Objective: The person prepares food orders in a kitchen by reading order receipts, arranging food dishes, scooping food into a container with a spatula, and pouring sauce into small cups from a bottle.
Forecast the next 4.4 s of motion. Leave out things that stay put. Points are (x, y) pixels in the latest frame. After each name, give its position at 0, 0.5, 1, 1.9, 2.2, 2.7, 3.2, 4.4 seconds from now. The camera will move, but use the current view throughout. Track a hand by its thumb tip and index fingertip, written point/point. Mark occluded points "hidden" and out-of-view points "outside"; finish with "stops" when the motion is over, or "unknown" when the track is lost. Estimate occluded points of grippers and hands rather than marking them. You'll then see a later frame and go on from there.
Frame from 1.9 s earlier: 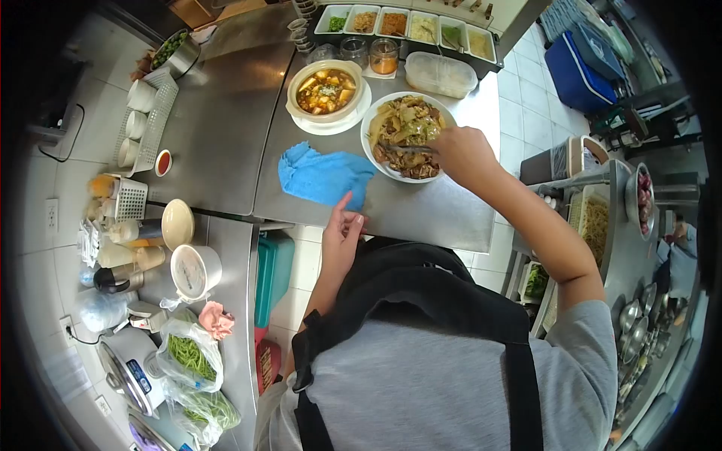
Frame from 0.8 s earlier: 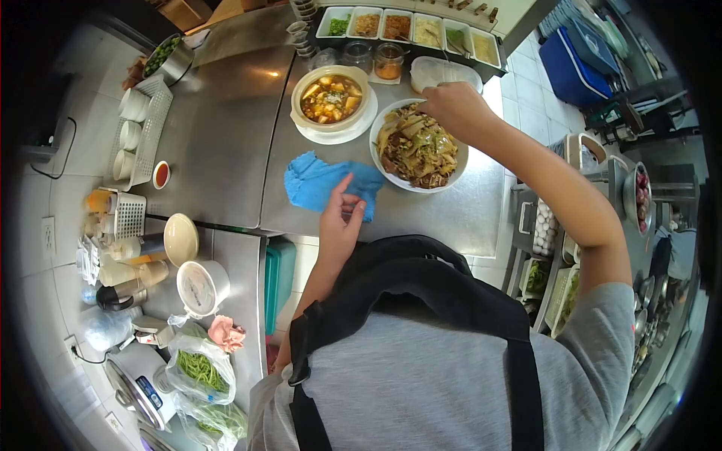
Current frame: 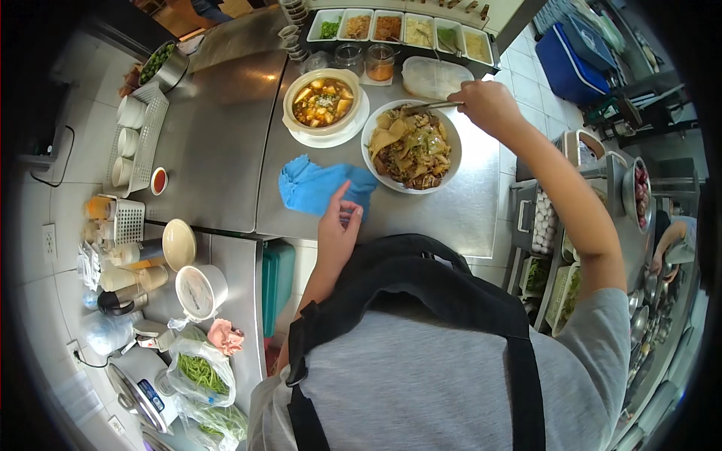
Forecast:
metal tongs: (435, 106) (435, 125) (436, 161) (430, 158) (440, 165) (429, 135) (439, 117) (454, 155)
left hand: (359, 211)/(347, 184) (358, 210)/(346, 183) (358, 209)/(346, 182) (358, 209)/(344, 182) (356, 212)/(342, 185) (356, 210)/(343, 183) (360, 210)/(349, 184) (380, 243)/(371, 218)
right hand: (464, 110)/(459, 105) (467, 133)/(461, 125) (464, 171)/(459, 162) (467, 165)/(459, 161) (477, 174)/(470, 167) (466, 139)/(460, 137) (469, 132)/(461, 122) (472, 183)/(473, 167)

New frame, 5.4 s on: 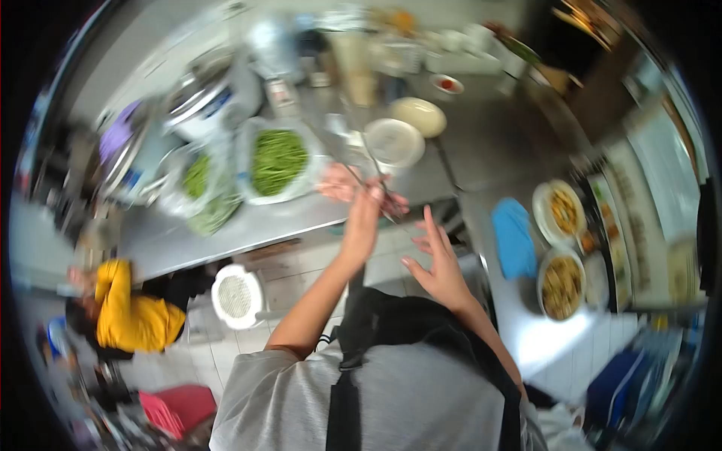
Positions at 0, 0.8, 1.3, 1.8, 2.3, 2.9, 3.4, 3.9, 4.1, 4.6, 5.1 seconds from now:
metal tongs: (365, 158) (168, 178) hidden hidden hidden hidden hidden hidden hidden hidden hidden
blue cloth: (513, 238) (513, 238) (513, 238) (513, 220) (514, 210) (518, 220) stops
cream ceramic pot lid: (417, 117) (417, 117) (417, 117) (417, 117) (417, 117) (435, 107) (430, 111) (570, 186) (562, 205) (563, 208) (559, 203)
left hand: (373, 188)/(385, 180) (160, 162)/(164, 164) (252, 107)/(258, 97) (505, 225)/(509, 224) (431, 150)/(430, 121) (434, 107)/(430, 111) (425, 108)/(428, 107) (534, 197)/(538, 184) (523, 219)/(531, 203) (517, 199)/(519, 188) (540, 206)/(540, 197)
right hand: (414, 258)/(430, 212) (327, 210)/(326, 185) (519, 240)/(542, 237) (515, 239)/(523, 232) (503, 216)/(511, 196) (458, 103)/(459, 95) (444, 108)/(456, 103) (575, 183)/(590, 187) (568, 199)/(584, 198) (569, 203)/(587, 202) (572, 200)/(590, 199)

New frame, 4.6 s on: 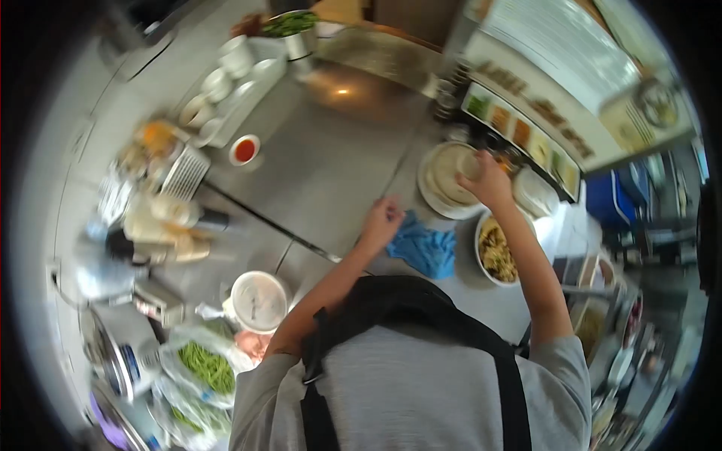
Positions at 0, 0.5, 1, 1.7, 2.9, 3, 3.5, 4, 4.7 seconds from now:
blue cloth: (423, 246) (423, 246) (421, 237) (367, 149) (395, 236) stops
cream ceramic pot lid: (456, 173) (448, 171) (425, 176) (361, 189) (345, 113) (345, 113) (345, 113) (337, 71) (333, 62)
clay pot of tofu soup: (452, 180) (447, 180) (423, 181) (359, 195) (345, 119) (345, 119) (345, 119) (336, 77) (333, 69)
small white plate: (448, 189) (448, 189) (448, 189) (354, 211) (351, 128) (351, 127) (349, 129) (337, 88) (333, 79)
large white bowl of stir-fry: (498, 249) (498, 249) (498, 249) (498, 249) (498, 249) (498, 249) (498, 249) (498, 249) (430, 154)
wooden clothespin: hidden hidden hidden hidden (557, 118) (562, 118) (387, 123) (375, 72) (375, 72)
left hand: (402, 215)/(395, 197) (430, 194)/(422, 176) (389, 183)/(388, 168) (335, 169)/(340, 162) (348, 162)/(331, 155) (343, 157)/(324, 153) (343, 151)/(326, 147) (338, 102)/(322, 101) (287, 158)/(287, 153)
right hand: (461, 177)/(481, 153) (462, 175)/(483, 152) (432, 241)/(434, 236) (362, 152)/(356, 146) (558, 115)/(559, 113) (567, 111)/(567, 108) (397, 107)/(397, 114) (457, 259)/(453, 255) (436, 193)/(440, 177)

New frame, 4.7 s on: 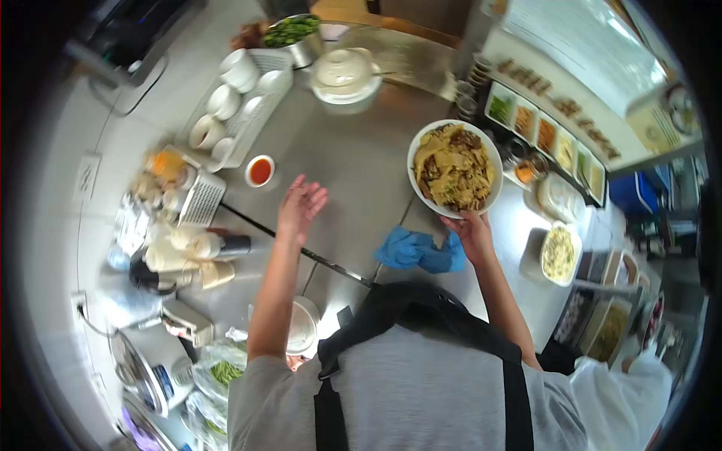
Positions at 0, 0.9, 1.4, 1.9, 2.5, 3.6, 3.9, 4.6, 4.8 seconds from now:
blue cloth: (421, 251) (411, 251) (437, 246) stops
large white bowl of stir-fry: (455, 168) (381, 125) stops
paper order receipt: hidden hidden (211, 24) (350, 209) (348, 207) (345, 209) (338, 215) (85, 212) (106, 204)
left hand: (304, 186)/(305, 177) (226, 103)/(241, 104) (206, 40)/(206, 38) (363, 242)/(349, 219) (362, 251)/(360, 225) (351, 239)/(353, 220) (331, 230)/(322, 211) (88, 224)/(67, 215) (99, 213)/(95, 208)
right hand: (463, 213)/(465, 193) (437, 263)/(429, 250) (436, 228)/(437, 215) (370, 212)/(364, 193) (358, 210)/(359, 208) (364, 209)/(364, 202) (350, 216)/(351, 210) (349, 230)/(348, 222) (340, 234)/(338, 223)

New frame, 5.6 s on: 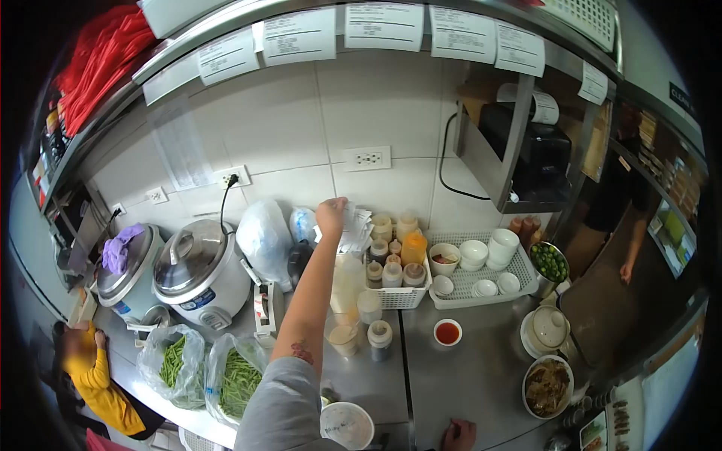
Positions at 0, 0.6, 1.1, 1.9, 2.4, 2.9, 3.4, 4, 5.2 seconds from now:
paper order receipt: (520, 50) (520, 50) (520, 50) (520, 50) (520, 50) (549, 65) (573, 73) stops
paper order receipt: (463, 35) (463, 35) (463, 35) (463, 35) (463, 35) (463, 35) (463, 35) (474, 38) (517, 49)
paper order receipt: (384, 26) (384, 26) (384, 26) (384, 26) (384, 26) (384, 26) (384, 26) (384, 26) (452, 33)
left hand: (345, 200)/(341, 200) (281, 146)/(287, 164) (219, 82)/(228, 81) (190, 64)/(198, 59) (516, 116)/(523, 73) (552, 94)/(552, 70) (566, 72)/(560, 63) (475, 48)/(458, 57) (471, 53)/(459, 66)

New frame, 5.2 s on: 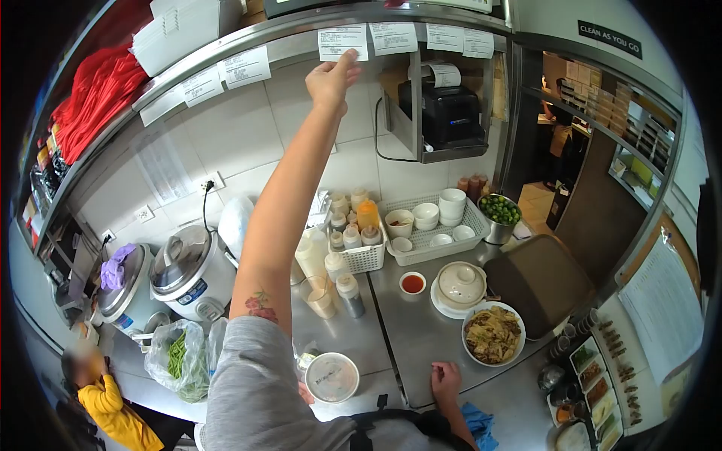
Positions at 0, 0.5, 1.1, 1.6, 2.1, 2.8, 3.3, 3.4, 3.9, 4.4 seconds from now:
paper order receipt: (246, 67) (246, 67) (286, 56) (302, 49) stops
paper order receipt: (202, 86) (202, 86) (202, 86) (203, 86) (260, 60) (255, 63) (260, 62) stops
long curled paper receipt: (443, 76) (443, 76) (443, 76) (443, 76) (443, 76) (443, 76) (443, 76) (443, 76) (444, 76) (458, 118)
left hand: (354, 53)/(351, 63) (371, 54)/(359, 62) (296, 64)/(295, 73) (197, 87)/(207, 91) (256, 67)/(254, 76) (289, 68)/(289, 72) (272, 67)/(273, 72) (275, 67)/(275, 73) (461, 112)/(456, 90) (462, 147)/(472, 125)
right hand: (437, 370)/(436, 366) (436, 370)/(436, 367) (436, 370)/(436, 367) (437, 370)/(435, 368) (438, 369)/(437, 368) (437, 369)/(436, 367) (436, 369)/(436, 367) (436, 369)/(436, 367) (438, 368)/(437, 366) (444, 357)/(446, 350)

